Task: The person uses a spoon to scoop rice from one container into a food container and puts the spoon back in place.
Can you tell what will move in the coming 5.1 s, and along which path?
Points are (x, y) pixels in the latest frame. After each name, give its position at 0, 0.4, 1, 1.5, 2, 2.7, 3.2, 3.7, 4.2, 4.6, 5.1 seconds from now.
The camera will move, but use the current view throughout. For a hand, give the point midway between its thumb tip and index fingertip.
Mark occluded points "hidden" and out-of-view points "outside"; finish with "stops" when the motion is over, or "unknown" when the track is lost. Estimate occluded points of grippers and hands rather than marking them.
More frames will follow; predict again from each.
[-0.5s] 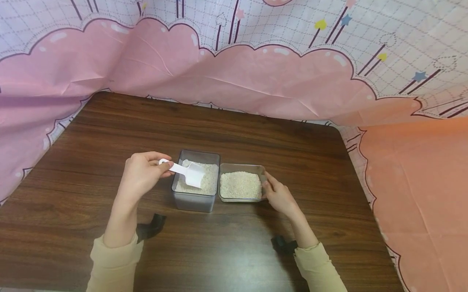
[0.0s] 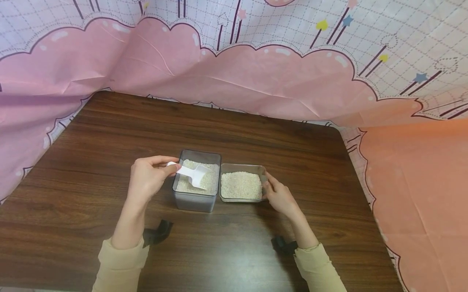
white plastic scoop: (192, 174) (191, 173) (182, 167) (184, 160) (218, 159) (231, 164) (213, 154) (184, 150) (184, 159) (188, 167) (189, 169)
left hand: (182, 163) (176, 161) (163, 159) (163, 155) (200, 150) (226, 155) (194, 142) (164, 137) (178, 141) (188, 153) (190, 159)

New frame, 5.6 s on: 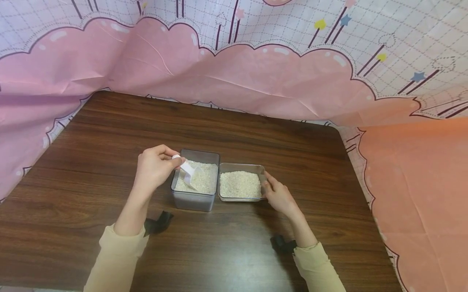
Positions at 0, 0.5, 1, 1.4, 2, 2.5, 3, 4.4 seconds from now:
white plastic scoop: (186, 169) (184, 171) (181, 170) (180, 164) (197, 153) (221, 158) (229, 161) (184, 165)
left hand: (185, 157) (173, 158) (162, 159) (158, 158) (172, 148) (202, 148) (222, 152) (175, 151)

